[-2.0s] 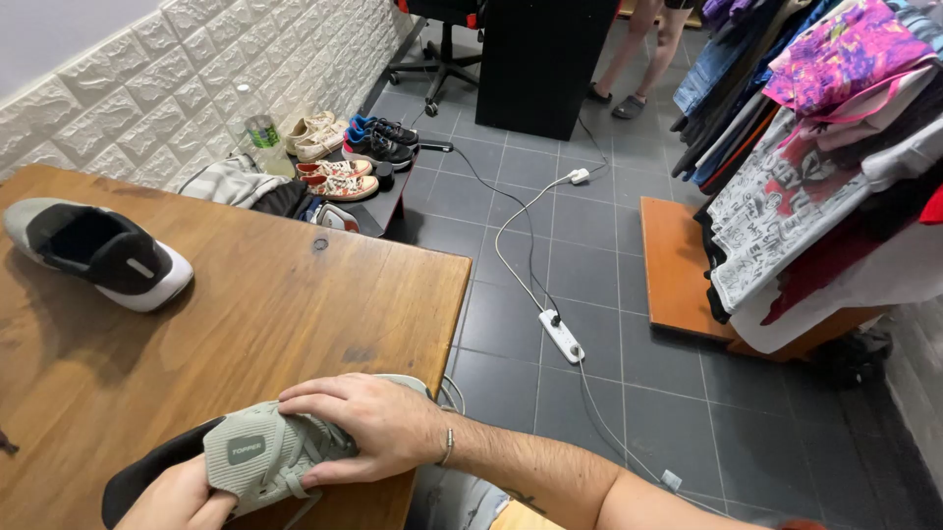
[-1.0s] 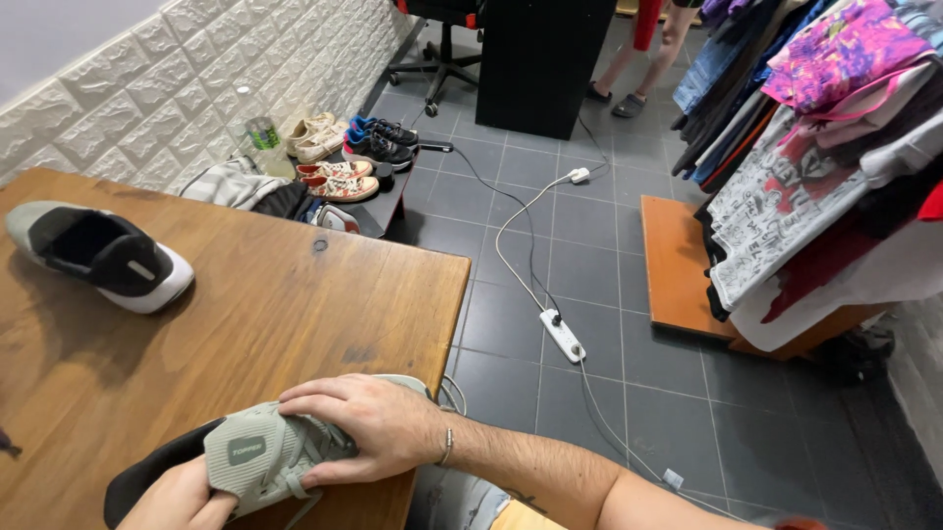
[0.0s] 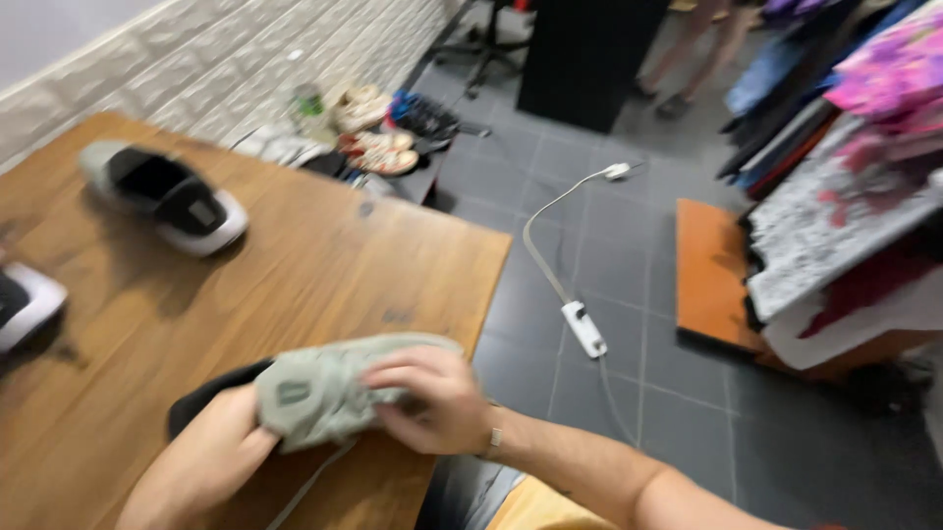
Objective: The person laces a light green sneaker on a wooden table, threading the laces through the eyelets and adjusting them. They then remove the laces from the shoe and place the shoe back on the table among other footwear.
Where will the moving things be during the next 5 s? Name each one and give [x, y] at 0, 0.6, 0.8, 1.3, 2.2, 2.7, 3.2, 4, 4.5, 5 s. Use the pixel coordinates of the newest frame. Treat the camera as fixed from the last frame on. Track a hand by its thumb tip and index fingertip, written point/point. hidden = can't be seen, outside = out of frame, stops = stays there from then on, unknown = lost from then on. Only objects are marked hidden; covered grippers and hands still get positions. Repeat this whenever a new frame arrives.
light green sneaker: [317, 395] [340, 392] [328, 392] [336, 413] [178, 429] [191, 427] [184, 436] stops
light green shoelace: [342, 446] [306, 479] [315, 480] [343, 482] [355, 431] [381, 453] [359, 451] [398, 377] [299, 458] [377, 460]
left hand: [293, 414]/[328, 386] [302, 418]/[320, 426] [274, 413]/[313, 404] [302, 415]/[311, 419] [158, 458]/[191, 434] [174, 460]/[193, 443] [172, 467]/[199, 453] [173, 465]/[188, 465] [169, 462]/[185, 468] [173, 471]/[199, 465]
right hand: [378, 400]/[364, 388] [330, 456]/[344, 449] [338, 451]/[351, 443] [341, 491]/[363, 495] [499, 394]/[518, 425] [577, 417]/[587, 419] [547, 416]/[524, 393] [249, 449]/[268, 447] [346, 465]/[367, 475] [522, 461]/[518, 473]

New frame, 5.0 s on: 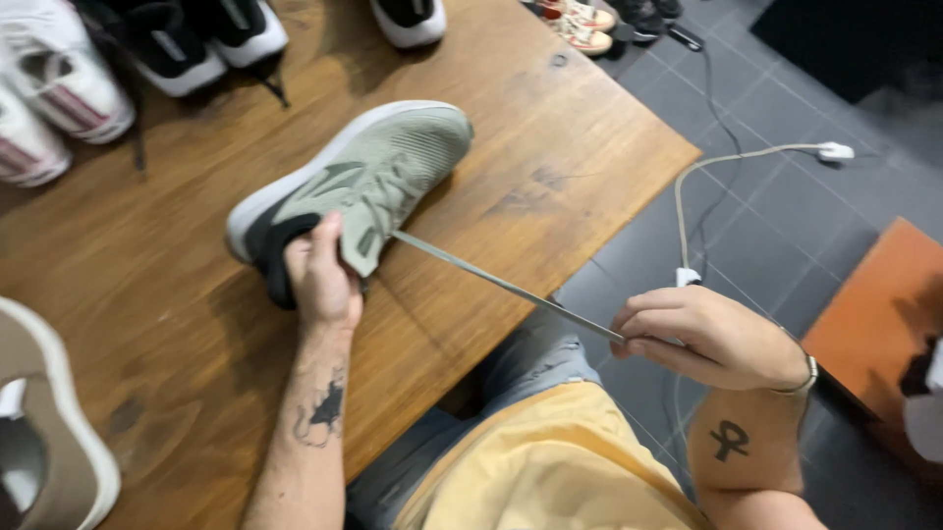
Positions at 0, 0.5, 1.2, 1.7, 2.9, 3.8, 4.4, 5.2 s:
light green sneaker: [351, 188] [353, 198] [352, 197] [348, 199] [346, 199] [353, 194] [350, 204] [351, 216]
light green shoelace: [498, 283] [524, 286] [385, 229] [372, 233] [428, 266] [444, 254] [524, 274] [524, 282]
left hand: [335, 215]/[352, 222] [335, 218]/[337, 222] [347, 208]/[356, 201] [346, 217]/[357, 240] [347, 211]/[354, 233] [346, 211]/[352, 215] [329, 222]/[332, 206] [337, 227]/[340, 211]
right hand: [636, 346]/[619, 358] [726, 376]/[745, 378] [400, 231]/[382, 217] [374, 231]/[363, 222] [433, 218]/[426, 213] [497, 264]/[506, 286] [671, 296]/[663, 326] [728, 310]/[732, 329]

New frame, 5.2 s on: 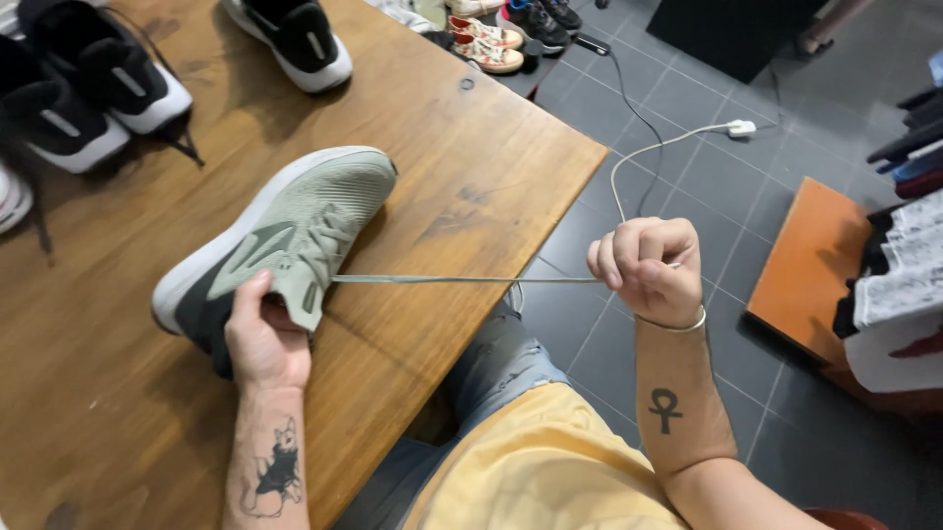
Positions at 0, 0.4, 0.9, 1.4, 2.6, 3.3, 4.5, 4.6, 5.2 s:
light green sneaker: [277, 247] [276, 247] [281, 239] [268, 234] [272, 231] [273, 229] [261, 226] [261, 228] [250, 232]
light green shoelace: [457, 280] [461, 267] [397, 293] [291, 260] hidden [392, 285] [361, 333] [354, 328] [345, 328]
left hand: [263, 260]/[266, 245] [266, 265]/[272, 256] [275, 261]/[283, 259] [272, 249]/[289, 260] [295, 290]/[287, 304] [303, 300]/[284, 273] [281, 243]/[290, 259] [274, 241]/[289, 263] [265, 237]/[293, 255]
right hand: [639, 270]/[651, 288] [674, 243]/[651, 259] [481, 263]/[485, 249] [299, 263]/[292, 258] [278, 292]/[291, 295] [291, 274]/[304, 283] [300, 254]/[300, 247] [299, 254]/[294, 245] [300, 249]/[306, 248]

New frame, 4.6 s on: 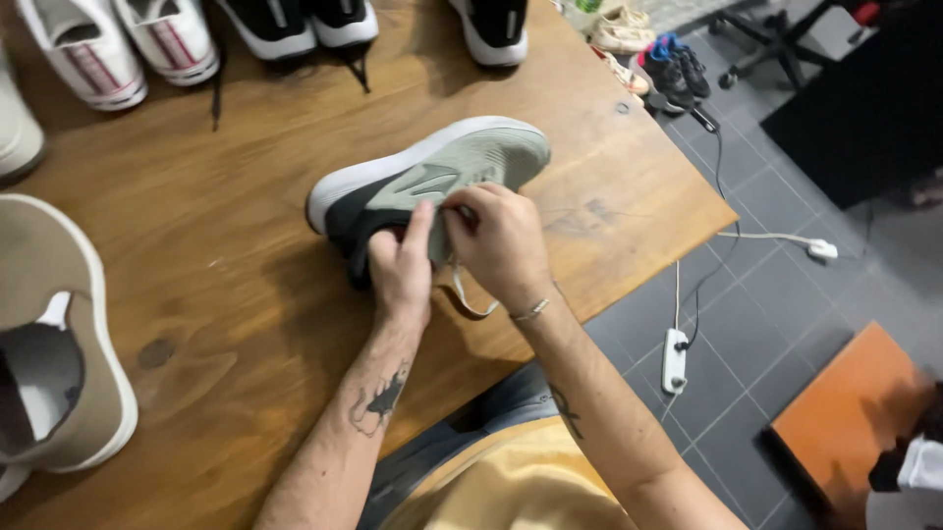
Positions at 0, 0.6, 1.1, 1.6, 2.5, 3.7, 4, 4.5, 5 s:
light green sneaker: [424, 180] [420, 180] [428, 189] [429, 188] [426, 182] [456, 176] [497, 183] [507, 190] [492, 179]
light green shoelace: [464, 299] [457, 296] [464, 300] [463, 300] [464, 289] [444, 232] [378, 160] [500, 210] [501, 197]
left hand: [439, 196]/[426, 219] [440, 190]/[437, 213] [441, 207]/[434, 235] [449, 210]/[431, 230] [436, 245]/[438, 237] [362, 186]/[371, 185] [270, 152]/[284, 157] [407, 191]/[420, 186] [477, 197]/[481, 186]
right hand: [444, 215]/[444, 206] [449, 211]/[454, 212] [456, 222]/[467, 222] [453, 223]/[469, 237] [453, 205]/[449, 203] [516, 150]/[518, 126] [570, 158]/[558, 163] [575, 170]/[573, 154] [567, 170]/[569, 142]

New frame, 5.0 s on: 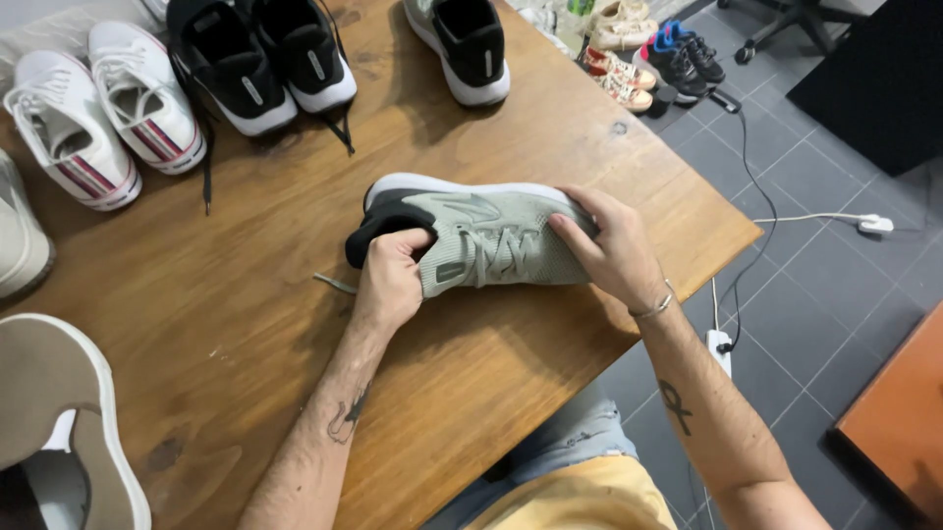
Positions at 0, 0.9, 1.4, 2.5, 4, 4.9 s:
light green sneaker: [474, 236] [473, 239] [473, 241] [481, 264] [507, 256] [507, 268]
light green shoelace: [486, 253] [482, 259] [485, 262] [495, 277] [401, 275] [449, 299]
left hand: [461, 256]/[464, 245] [445, 255]/[445, 251] [429, 259]/[434, 259] [444, 265]/[457, 268] [324, 317]/[334, 343] [388, 295]/[401, 280]
right hand: [553, 217]/[553, 186] [552, 226]/[554, 191] [552, 230]/[554, 196] [570, 245]/[559, 223] [598, 253]/[594, 226] [598, 274]/[606, 238]

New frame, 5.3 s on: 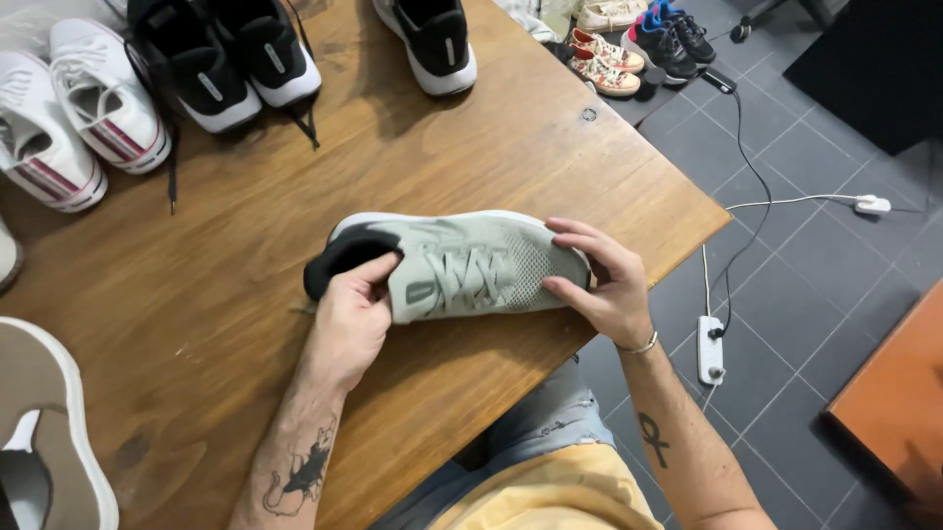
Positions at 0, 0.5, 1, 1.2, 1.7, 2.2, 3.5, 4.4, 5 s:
light green sneaker: [449, 268] [450, 268] [451, 258] [449, 253] [455, 248] [424, 268] [424, 268] [450, 251] [436, 254]
light green shoelace: [457, 277] [456, 278] [392, 304] [381, 265] [327, 270] [324, 267] [388, 270] [398, 299] [383, 263]
left hand: [424, 282]/[429, 242] [421, 276]/[424, 263] [389, 276]/[400, 275] [365, 275]/[371, 283] [253, 319]/[251, 350] [248, 268]/[246, 246] [361, 219]/[387, 213] [409, 219]/[426, 223] [365, 286]/[360, 297]
right hand: [541, 280]/[554, 238] [540, 286]/[554, 245] [546, 266]/[553, 232] [546, 260]/[549, 231] [546, 245]/[542, 227] [413, 322]/[406, 310] [482, 279]/[475, 271] [494, 277]/[509, 242] [499, 276]/[508, 246]

